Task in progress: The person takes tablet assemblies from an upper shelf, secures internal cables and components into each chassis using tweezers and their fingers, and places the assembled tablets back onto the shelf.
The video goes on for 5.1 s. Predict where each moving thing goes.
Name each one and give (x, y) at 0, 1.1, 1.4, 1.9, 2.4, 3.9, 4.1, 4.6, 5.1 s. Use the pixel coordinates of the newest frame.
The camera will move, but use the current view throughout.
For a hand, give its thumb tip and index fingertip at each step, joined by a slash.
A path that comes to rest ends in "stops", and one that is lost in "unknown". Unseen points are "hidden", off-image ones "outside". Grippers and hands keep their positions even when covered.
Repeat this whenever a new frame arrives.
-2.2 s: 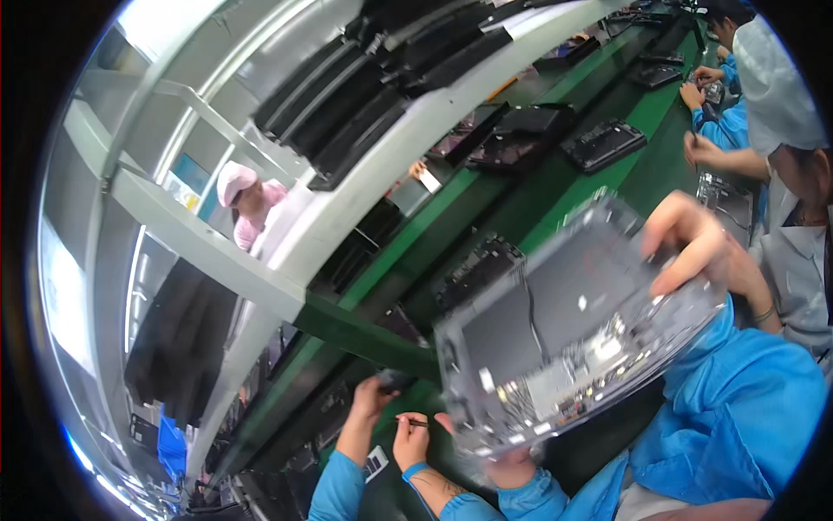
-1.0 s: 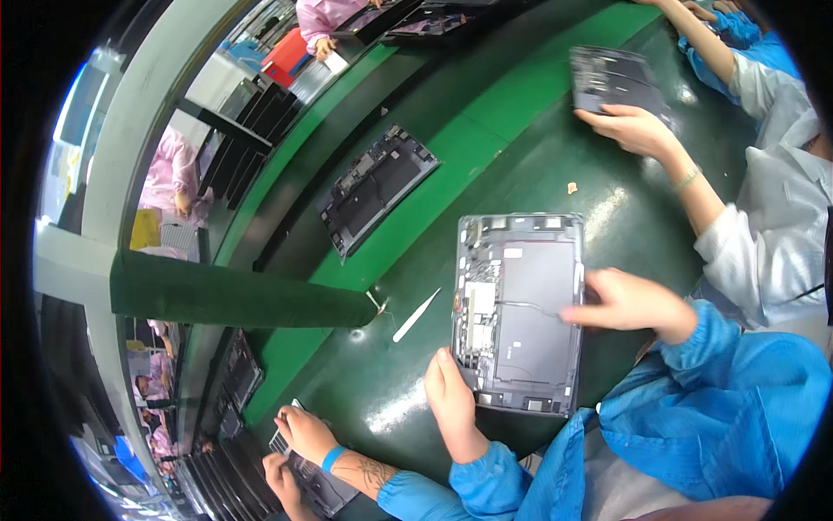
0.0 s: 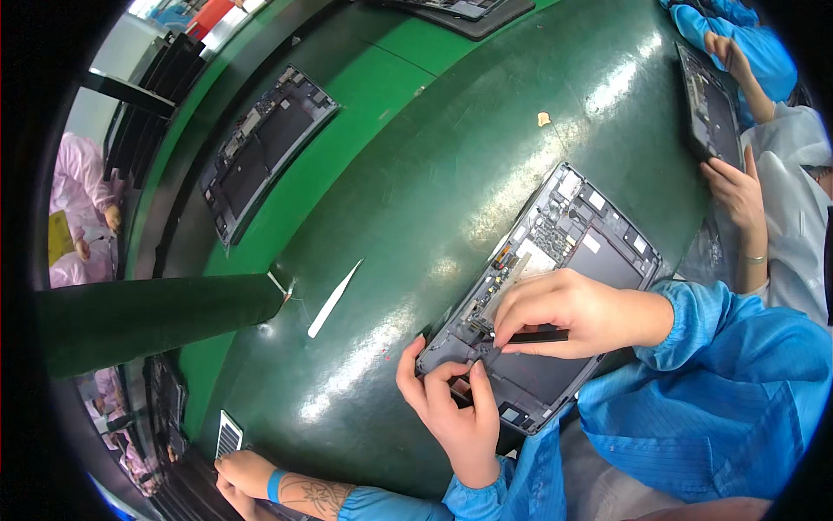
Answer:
open tablet chassis: (547, 297) (523, 316) (515, 313) (519, 307) (528, 299) (531, 293) (529, 290) stops
thin black stick tool: (536, 336) hidden hidden hidden hidden (510, 321) (508, 333) (512, 333) (517, 333)
left hand: (480, 365)/(470, 367) (449, 388)/(421, 373) (450, 382)/(418, 368) (456, 372)/(419, 363) (459, 370)/(427, 360) (472, 351)/(427, 344) (469, 350)/(425, 342) (472, 343)/(427, 335) (472, 343)/(428, 337)
right hand: (510, 354)/(507, 343) (480, 394)/(471, 381) (476, 396)/(471, 385) (481, 384)/(478, 373) (488, 381)/(484, 368) (494, 343)/(492, 336) (490, 348)/(484, 339) (496, 344)/(490, 331) (498, 346)/(494, 335)

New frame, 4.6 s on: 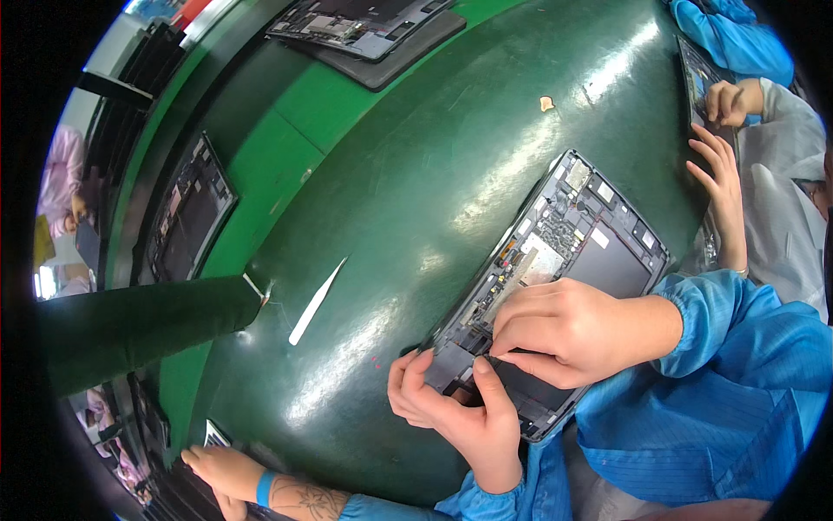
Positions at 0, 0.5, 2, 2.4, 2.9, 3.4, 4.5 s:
thin black stick tool: (534, 352) (538, 351) (549, 366) (555, 365) (563, 363) (605, 343) (577, 371)
left hand: (481, 361)/(427, 354) (481, 362)/(428, 357) (489, 367)/(432, 362) (490, 360)/(431, 359) (495, 365)/(434, 366) (538, 419)/(491, 420) (507, 393)/(511, 412)
right hand: (513, 365)/(506, 350) (516, 368)/(512, 355) (524, 375)/(520, 365) (520, 370)/(519, 359) (525, 369)/(523, 359) (567, 350)/(566, 348) (551, 391)/(547, 381)

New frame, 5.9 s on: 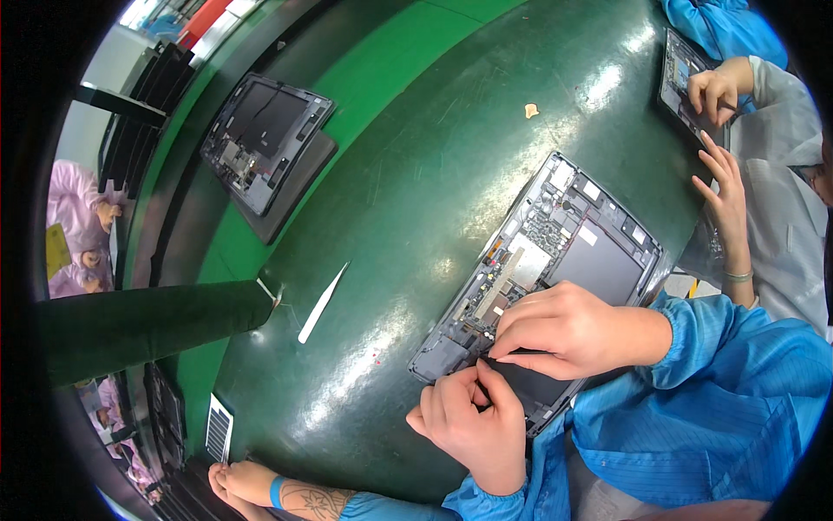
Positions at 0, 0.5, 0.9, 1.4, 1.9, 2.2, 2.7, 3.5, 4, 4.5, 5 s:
left hand: (479, 366)/(486, 386) (485, 363)/(493, 385) (496, 373)/(505, 392) (487, 377)/(497, 398) (497, 373)/(510, 393) (502, 374)/(517, 394) (492, 391)/(497, 410) (484, 392)/(474, 413) (485, 400)/(448, 412) (489, 417)/(458, 435) (489, 409)/(464, 427)
right hand: (509, 361)/(504, 352) (518, 361)/(512, 351) (545, 366)/(534, 356) (526, 376)/(517, 367) (538, 373)/(535, 366) (538, 367)/(529, 359) (532, 384)/(521, 373) (572, 417)/(560, 422) (530, 465)/(539, 439) (531, 445)/(528, 423) (528, 442)/(541, 427)

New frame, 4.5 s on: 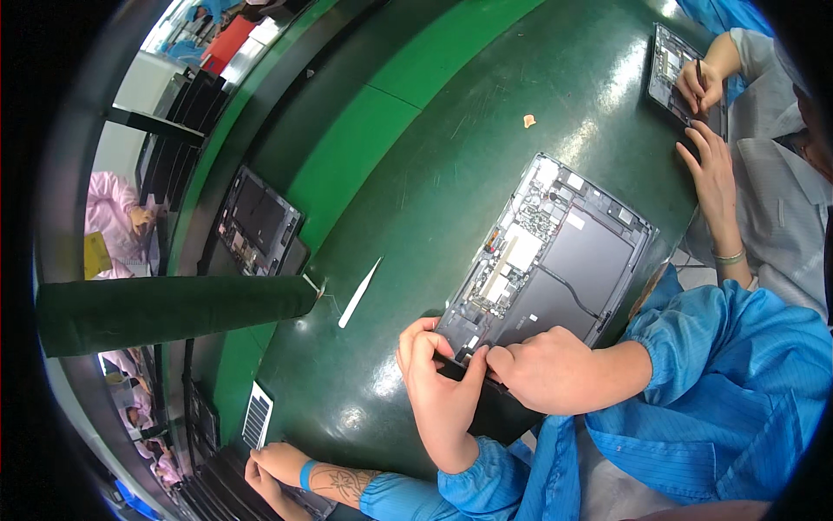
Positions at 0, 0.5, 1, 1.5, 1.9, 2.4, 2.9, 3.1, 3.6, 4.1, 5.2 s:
open tablet chassis: (549, 279) (552, 275) (555, 283) (551, 284) (550, 295) (535, 301) (534, 306) (531, 308) (540, 316) (524, 320) (529, 308)
left hand: (475, 351)/(447, 356) (477, 346)/(453, 352) (474, 352)/(447, 353) (470, 357)/(443, 358) (465, 364)/(442, 368) (455, 369)/(429, 372) (455, 371)/(426, 376) (455, 374)/(426, 379) (462, 373)/(434, 384) (454, 374)/(425, 385) (474, 417)/(444, 401)
right hand: (511, 378)/(508, 359) (507, 374)/(517, 361) (519, 379)/(525, 363) (521, 384)/(526, 366) (484, 360)/(492, 353) (472, 389)/(465, 381) (472, 378)/(464, 374) (472, 377)/(464, 373) (525, 417)/(501, 405) (513, 420)/(497, 413) (250, 453)/(248, 445)

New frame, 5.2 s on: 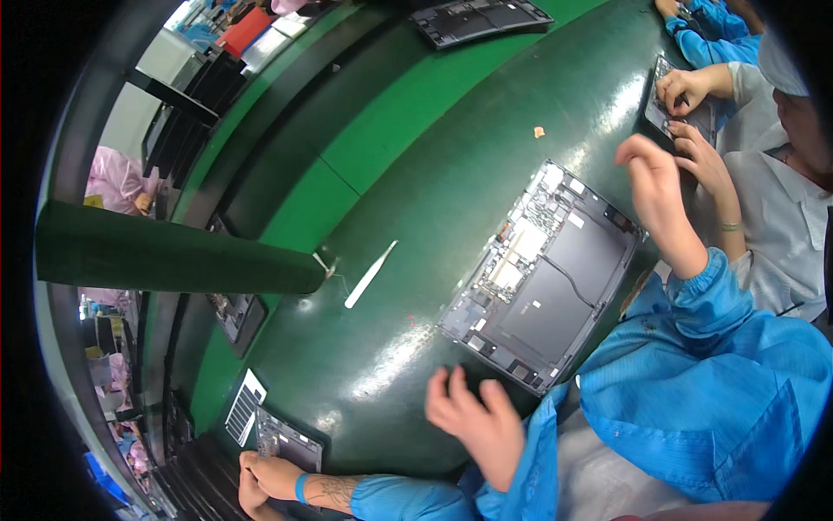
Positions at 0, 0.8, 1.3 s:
open tablet chassis: (543, 276) (329, 49) (414, 60)
open tablet chassis with dark back cover: (482, 21) (482, 21) (562, 23)
left hand: (491, 382)/(463, 366) (367, 190)/(357, 181) (339, 241)/(347, 242)
right hand: (252, 424)/(249, 416) (350, 10)/(373, 18) unknown

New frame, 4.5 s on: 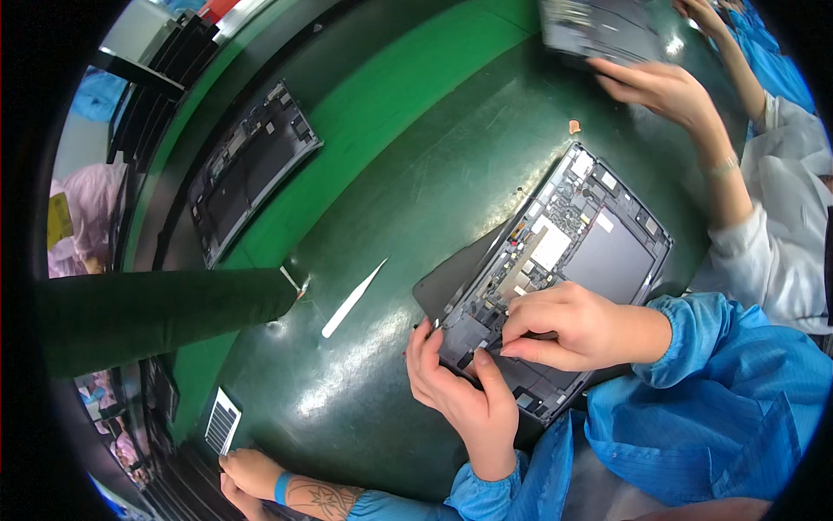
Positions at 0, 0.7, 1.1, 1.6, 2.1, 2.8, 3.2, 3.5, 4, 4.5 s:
open tablet chassis with dark back cover: (557, 281) (556, 284) (556, 286) (557, 282) (558, 279) (555, 285) (539, 299) (543, 295) (552, 287) (560, 280)
thin black stick tool: hidden hidden (538, 338) (539, 334) (541, 331) (540, 325) (540, 322) (539, 319) (542, 339) (547, 333)
right hand: (510, 358)/(511, 345) (505, 359)/(505, 345) (508, 356)/(508, 346) (513, 350)/(513, 341) (515, 348)/(514, 338) (512, 362)/(514, 351) (507, 368)/(507, 358) (513, 335)/(510, 327) (514, 352)/(512, 342) (517, 346)/(515, 336)

